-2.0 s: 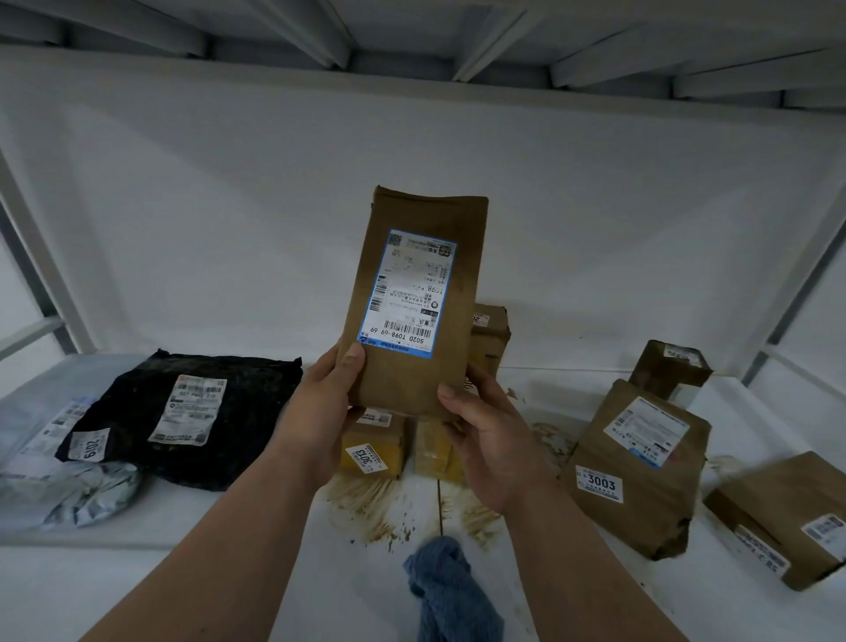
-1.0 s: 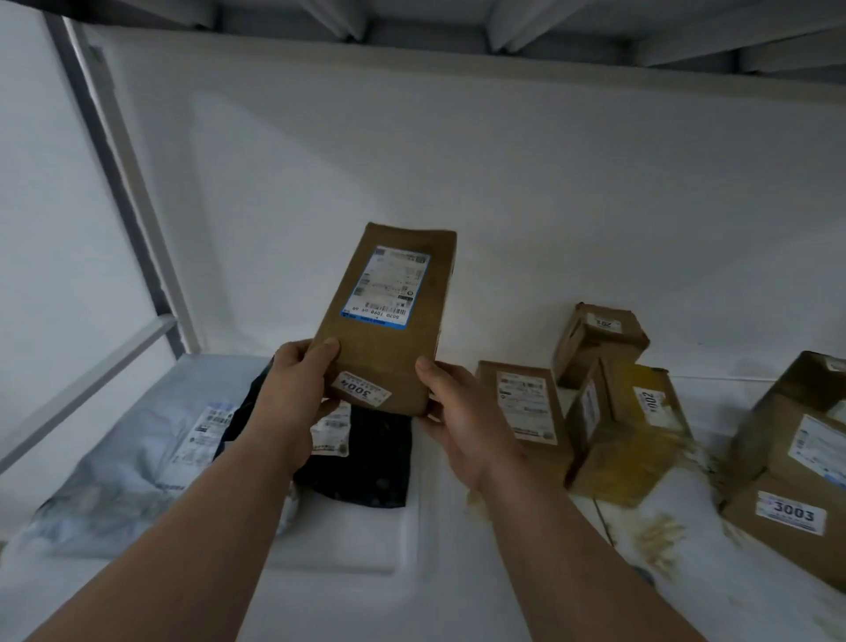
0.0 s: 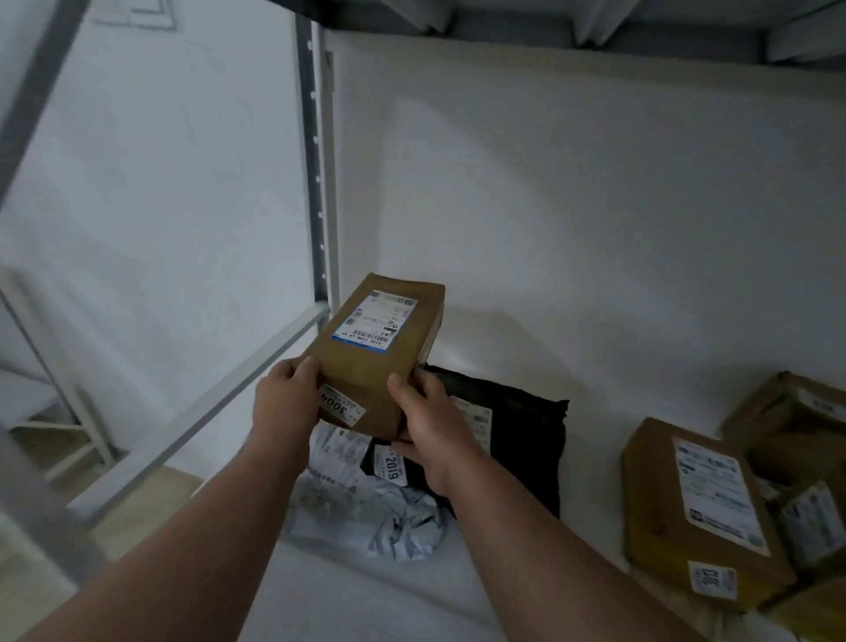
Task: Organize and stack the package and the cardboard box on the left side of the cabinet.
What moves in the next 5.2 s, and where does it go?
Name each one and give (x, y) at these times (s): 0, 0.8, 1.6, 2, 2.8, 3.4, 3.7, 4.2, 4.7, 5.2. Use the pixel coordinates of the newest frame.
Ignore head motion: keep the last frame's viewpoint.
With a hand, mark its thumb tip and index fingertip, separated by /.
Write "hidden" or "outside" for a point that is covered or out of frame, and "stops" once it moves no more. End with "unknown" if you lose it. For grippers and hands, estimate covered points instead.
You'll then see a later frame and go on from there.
long brown cardboard box labeled 3004: (375, 352) (333, 375) (363, 392) stops
left hand: (314, 362)/(324, 368) (277, 397)/(274, 385) (463, 391)/(469, 373) (652, 456)/(664, 441) outside outside outside outside outside outside
right hand: (390, 372)/(403, 366) (332, 418)/(353, 388) (498, 445)/(483, 415) (715, 532)/(677, 483) outside outside outside outside outside outside

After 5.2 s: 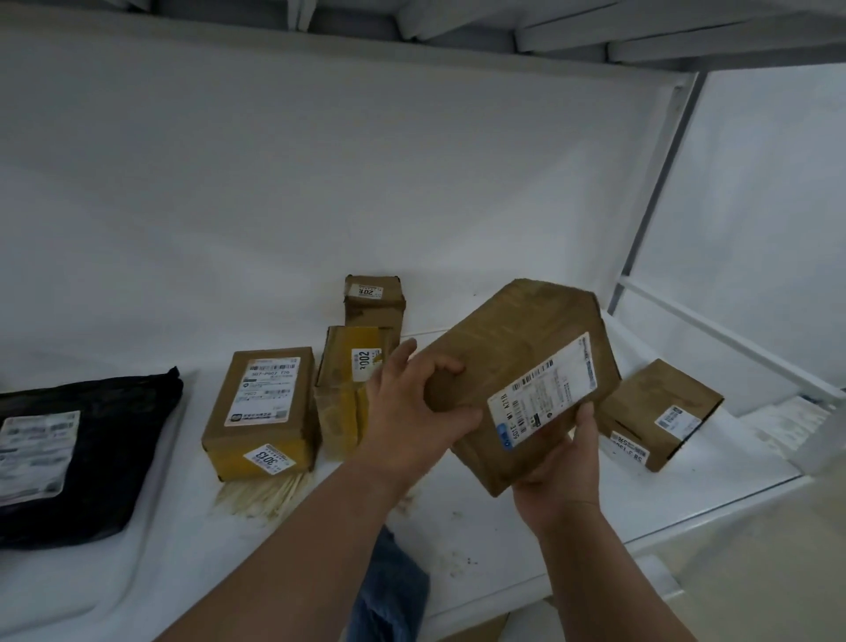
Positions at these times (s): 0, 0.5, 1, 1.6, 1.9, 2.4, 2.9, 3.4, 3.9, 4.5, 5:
dented brown cardboard box labeled 3003: (524, 381) (398, 352) (295, 350) (272, 358) (279, 362) (257, 390) (265, 428) (265, 405) (286, 372) (233, 366) (238, 369)
left hand: (487, 412)/(468, 366) (234, 341)/(283, 358) (32, 363)/(116, 366) (97, 408)/(190, 402) (100, 420)/(184, 410) (91, 465)/(185, 471) (109, 486)/(167, 472) (116, 482)/(166, 469) (104, 446)/(152, 426) (116, 412)/(123, 403) (116, 390)/(130, 388)
right hand: (587, 397)/(537, 385) (433, 367)/(396, 354) (301, 381)/(272, 367) (279, 373)/(271, 324) (279, 381)/(305, 329) (269, 363)/(301, 338) (287, 378)/(285, 361) (296, 389)/(288, 347) (310, 366)/(324, 352) (272, 403)/(259, 393) (213, 387)/(237, 397)

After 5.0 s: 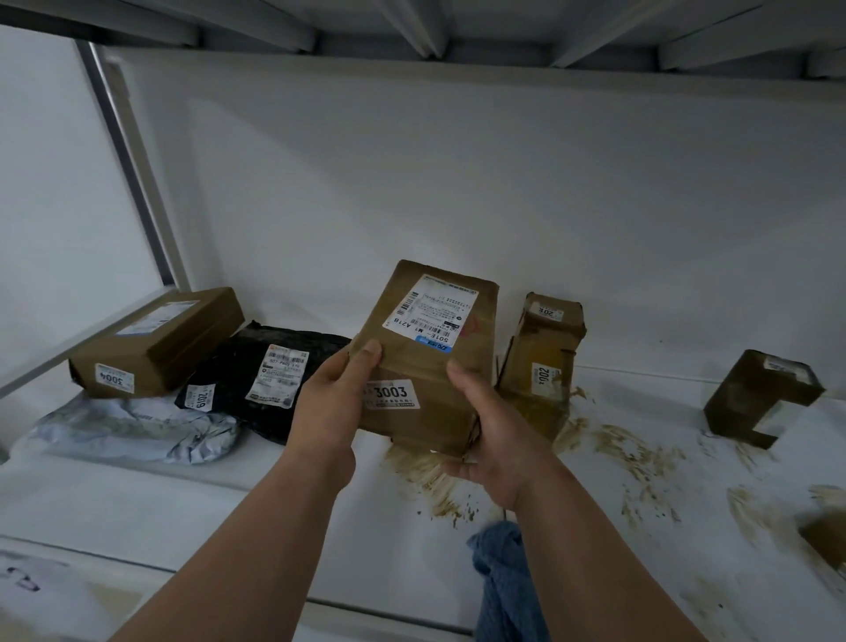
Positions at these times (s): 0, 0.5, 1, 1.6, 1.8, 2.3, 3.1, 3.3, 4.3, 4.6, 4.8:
dented brown cardboard box labeled 3003: (426, 352) (439, 334) (383, 304) (310, 311) (301, 336) (269, 325) (258, 343) (259, 346) (239, 340) stops
left hand: (377, 342)/(382, 344) (361, 369)/(393, 391) (263, 349)/(271, 345) (188, 313)/(218, 328) (186, 323)/(206, 343) (149, 306)/(162, 312) (163, 328)/(178, 334) (163, 334)/(177, 339) (288, 376)/(303, 361) (383, 395)/(386, 406) (442, 404)/(446, 380)
right hand: (448, 360)/(441, 374) (477, 355)/(461, 350) (365, 342)/(378, 322) (259, 343)/(280, 330) (259, 340)/(273, 339) (227, 320)/(242, 326) (241, 339)/(263, 324) (233, 348)/(262, 330) (336, 419)/(322, 389) (422, 403)/(420, 415) (509, 394)/(508, 419)

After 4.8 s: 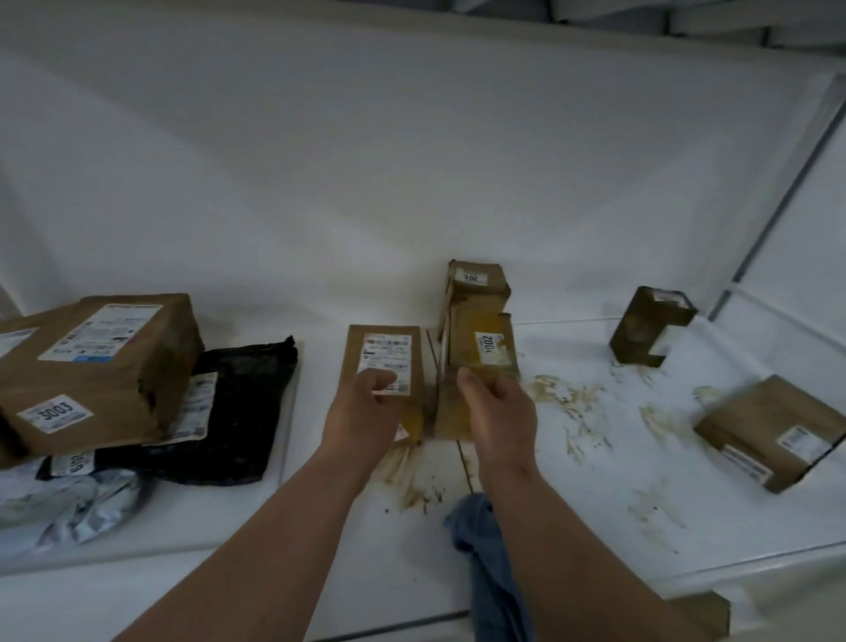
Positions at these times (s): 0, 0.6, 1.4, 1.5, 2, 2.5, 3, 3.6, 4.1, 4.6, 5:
yellow-taped cardboard box labeled 2002: (477, 360) (493, 373) (534, 377) (534, 377) (526, 380) (531, 382) (541, 387) (547, 384) (514, 395) (507, 386) (480, 356)
left hand: (396, 394)/(393, 368) (495, 385)/(503, 366) (525, 368)/(480, 358) (512, 370)/(491, 371) (511, 393)/(493, 395) (532, 434)/(475, 392) (544, 416)/(481, 386) (549, 455)/(502, 379) (516, 417)/(501, 407) (508, 416)/(491, 392) (486, 400)/(473, 375)
right hand: (465, 370)/(468, 396) (524, 360)/(533, 369) (614, 385)/(590, 391) (617, 386)/(588, 390) (641, 379)/(588, 387) (620, 386)/(578, 383) (599, 395)/(571, 380) (616, 392)/(561, 383) (577, 399)/(543, 399) (555, 402)/(533, 398) (530, 385)/(508, 375)

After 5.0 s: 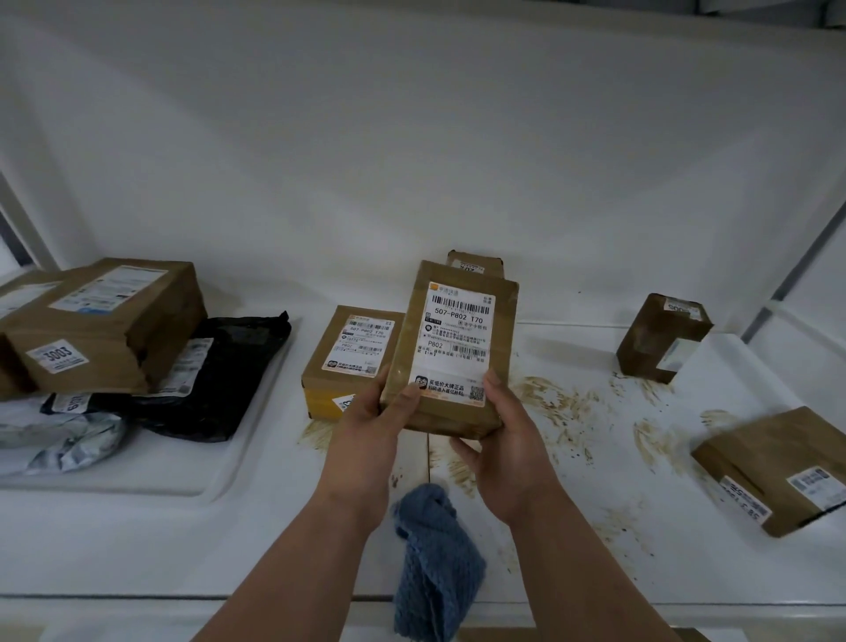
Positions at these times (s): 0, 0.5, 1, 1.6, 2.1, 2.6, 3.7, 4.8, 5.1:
yellow-taped cardboard box labeled 2002: (451, 347) (335, 332) (244, 304) (229, 294) (181, 278) (197, 304) (204, 341) (205, 340) (199, 344)
left hand: (423, 387)/(420, 362) (240, 319)/(274, 331) (182, 331)/(182, 313) (113, 300)/(121, 283) (120, 276)/(68, 248) (121, 266)/(162, 293) (123, 332)/(147, 321) (170, 341)/(188, 321) (207, 335)/(222, 346)
right hand: (479, 378)/(467, 367) (378, 327)/(346, 330) (219, 346)/(258, 317) (257, 305)/(258, 305) (164, 338)/(205, 327) (215, 299)/(209, 309) (226, 337)/(241, 337) (231, 359)/(229, 366) (257, 341)/(262, 323)

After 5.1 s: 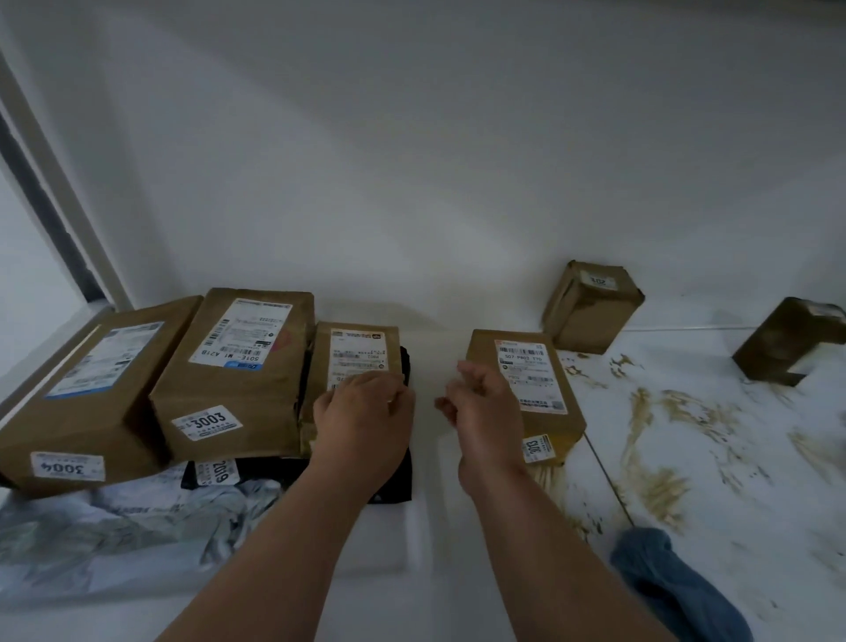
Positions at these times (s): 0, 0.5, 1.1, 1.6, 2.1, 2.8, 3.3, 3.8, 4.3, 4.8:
yellow-taped cardboard box labeled 3013: (529, 393) (520, 395) (550, 408) (534, 403) (550, 418) (558, 376) (574, 372) (576, 368) (592, 351) (531, 352)
left hand: (403, 384)/(410, 394) (503, 414)/(497, 387) (525, 372)/(533, 363) (517, 371)/(508, 376) (527, 370)/(533, 377) (545, 379)/(539, 365) (540, 368)/(538, 363) (575, 383)/(541, 395) (618, 408)/(564, 390) (527, 371)/(496, 360)
right hand: (450, 385)/(452, 363) (577, 400)/(586, 381) (632, 375)/(621, 385) (622, 379)/(614, 379) (637, 384)/(611, 389) (670, 376)/(639, 379) (681, 401)/(634, 407) (687, 370)/(660, 367) (638, 391)/(604, 368) (597, 389)/(554, 376)

